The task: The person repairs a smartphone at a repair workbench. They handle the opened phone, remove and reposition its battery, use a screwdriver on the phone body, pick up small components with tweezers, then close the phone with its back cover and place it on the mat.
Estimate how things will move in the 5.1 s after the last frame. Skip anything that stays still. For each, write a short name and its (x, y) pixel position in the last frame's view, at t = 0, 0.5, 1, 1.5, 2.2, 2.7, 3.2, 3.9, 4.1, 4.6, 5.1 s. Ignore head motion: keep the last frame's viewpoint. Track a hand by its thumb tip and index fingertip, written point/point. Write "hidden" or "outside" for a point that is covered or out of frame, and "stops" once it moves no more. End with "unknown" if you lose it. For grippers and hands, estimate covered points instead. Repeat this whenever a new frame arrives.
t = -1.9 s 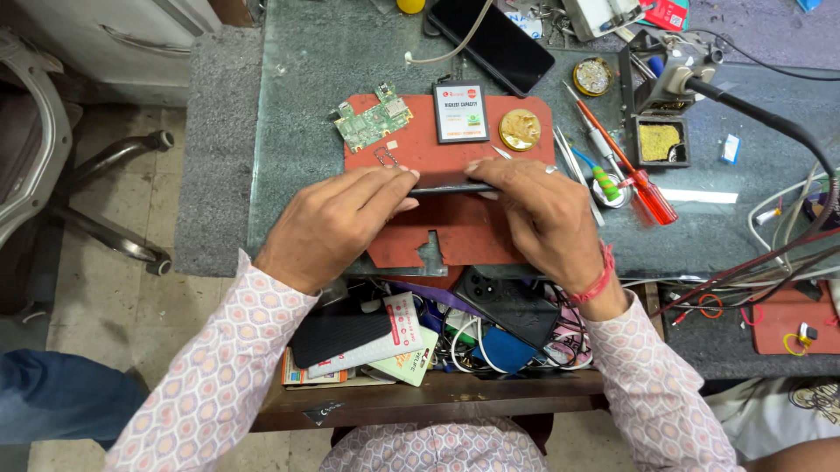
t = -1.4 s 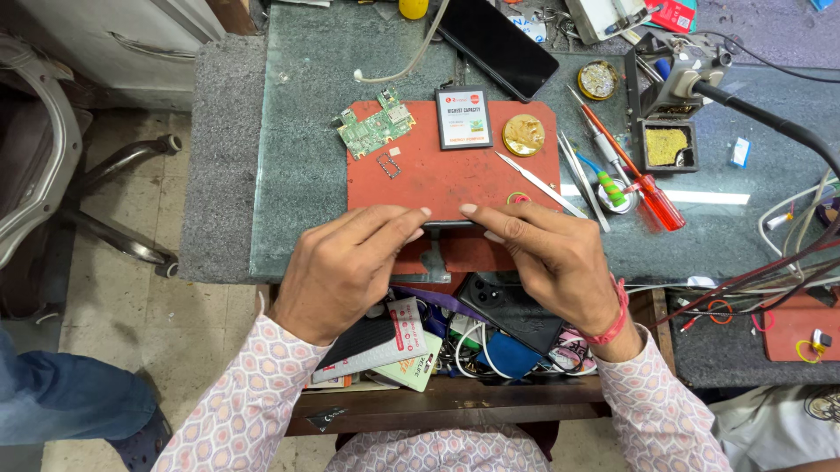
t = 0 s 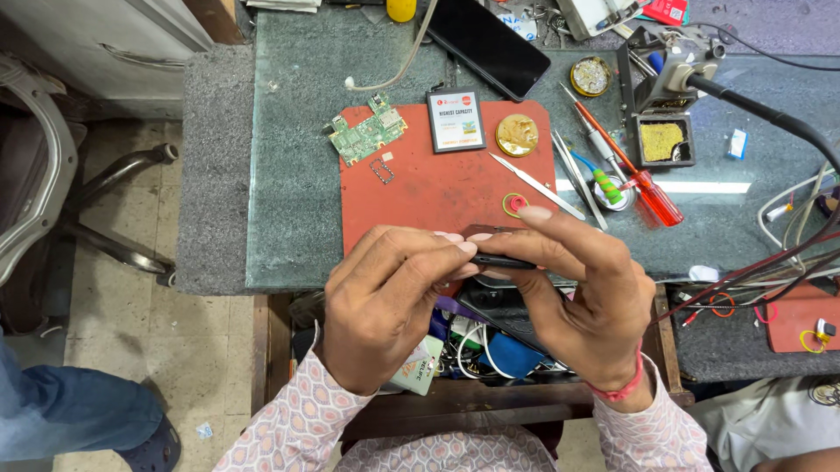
grey smartphone with black screen: (475, 258) (428, 234) (434, 246) (411, 239) stops
tiny white SIM card: (387, 156) (387, 156) (387, 156) (385, 157) (303, 60) (303, 60) (284, 47) (261, 29) (254, 24) (327, 82) (403, 143)
left hand: (453, 263)/(461, 245) (369, 245)/(364, 229) (402, 254)/(396, 235) (381, 219)/(370, 201) (393, 186)/(369, 158) (393, 185)/(371, 161) (397, 185)/(375, 158) stops
right hand: (510, 260)/(542, 208) (505, 236)/(488, 222) (492, 219)/(476, 204) (404, 158)/(397, 150) (394, 159)/(394, 147) (308, 63)/(287, 42) (265, 28)/(258, 14) (258, 8)/(256, 2) (271, 21)/(265, 13) (258, 16)/(252, 11) (321, 100)/(329, 90)

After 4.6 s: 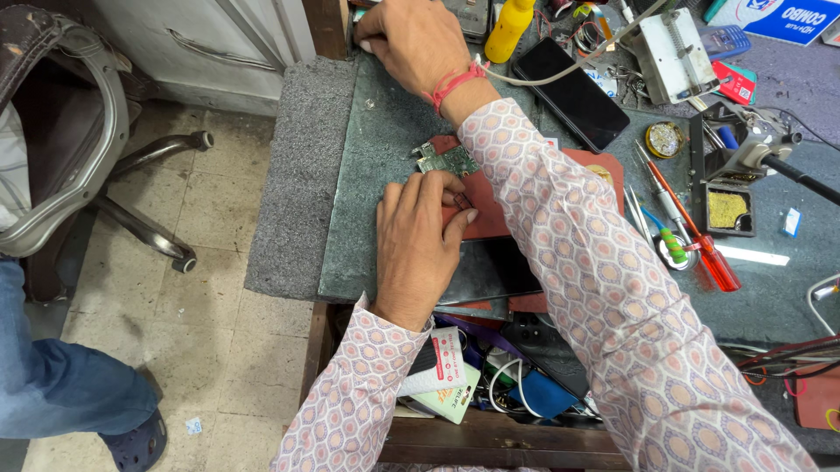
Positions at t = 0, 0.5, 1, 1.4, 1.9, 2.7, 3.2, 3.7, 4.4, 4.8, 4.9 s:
small black SIM tray: hidden hidden (511, 228) (543, 266) (555, 269) (552, 279) (550, 279) (550, 273) (547, 279) (548, 286) (546, 288)
tiny white SIM card: (430, 112) (497, 180) (563, 247) (564, 270) (556, 273) (558, 276) (558, 276) (558, 275) (554, 279) stops
left hand: (473, 214)/(457, 192) (472, 210)/(462, 192) (501, 237)/(513, 207) (530, 272)/(537, 255) (532, 277)/(538, 260) (540, 286)/(545, 269) (536, 289)/(546, 273) (535, 283)/(539, 265) (536, 282)/(531, 273) (532, 285)/(527, 261) (531, 285)/(528, 258)
right hand: (361, 39)/(356, 32) (429, 130)/(439, 122) (566, 255)/(567, 231) (566, 278)/(561, 263) (556, 281)/(549, 256) (558, 283)/(548, 262) (553, 286)/(546, 266) (547, 295)/(548, 255) (547, 293)/(541, 264) (557, 288)/(541, 270) (555, 287)/(544, 269)

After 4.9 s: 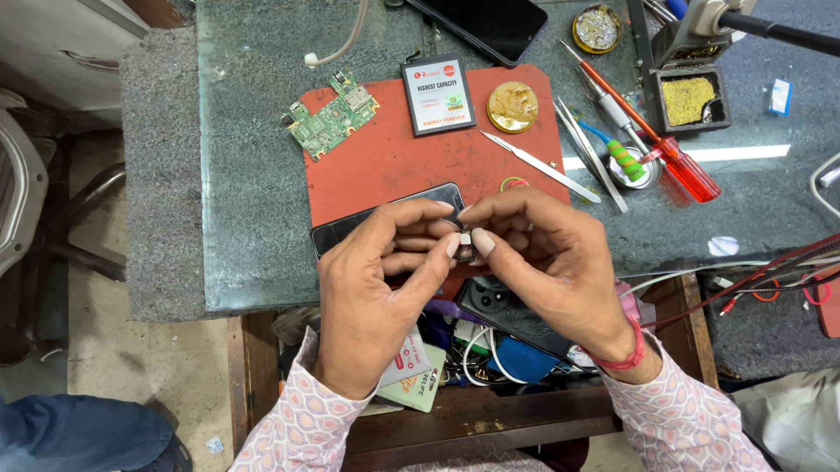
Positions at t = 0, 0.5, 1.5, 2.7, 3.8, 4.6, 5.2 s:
grey smartphone with black screen: (387, 224) (387, 224) (387, 224) (387, 224) (427, 248) (408, 253) (422, 226)
small black SIM tray: (465, 244) (462, 233) (460, 232) (478, 216) (479, 230) hidden hidden
left hand: (450, 244)/(442, 212) (455, 247)/(448, 212) (446, 239)/(432, 201) (446, 243)/(442, 209) (448, 259)/(437, 230) (437, 254)/(436, 227) (426, 240)/(393, 219)
right hand: (483, 240)/(466, 221) (480, 234)/(468, 224) (478, 244)/(472, 221) (490, 224)/(490, 191) (507, 240)/(490, 206) (488, 251)/(463, 227) (472, 252)/(498, 164)

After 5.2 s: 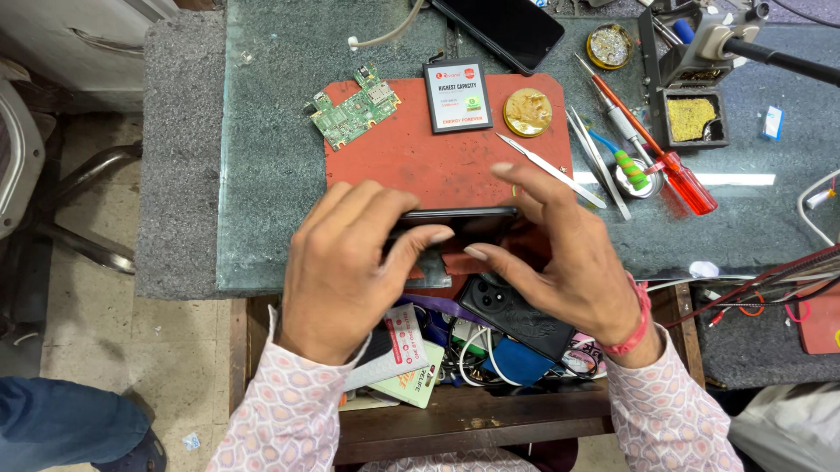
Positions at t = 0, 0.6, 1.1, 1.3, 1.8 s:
grey smartphone with black screen: (444, 215) (415, 198) stops
black phone with large camera lenses: (514, 312) (514, 312) (515, 315) (514, 313) (521, 345)
left hand: (441, 232)/(411, 210) (389, 194)/(382, 167) (395, 198)/(387, 169) (386, 199)/(385, 171) (383, 197)/(384, 172)
right hand: (481, 250)/(513, 165) (570, 234)/(577, 243) (504, 338)/(529, 272) (505, 343)/(523, 279) (526, 387)/(515, 321)

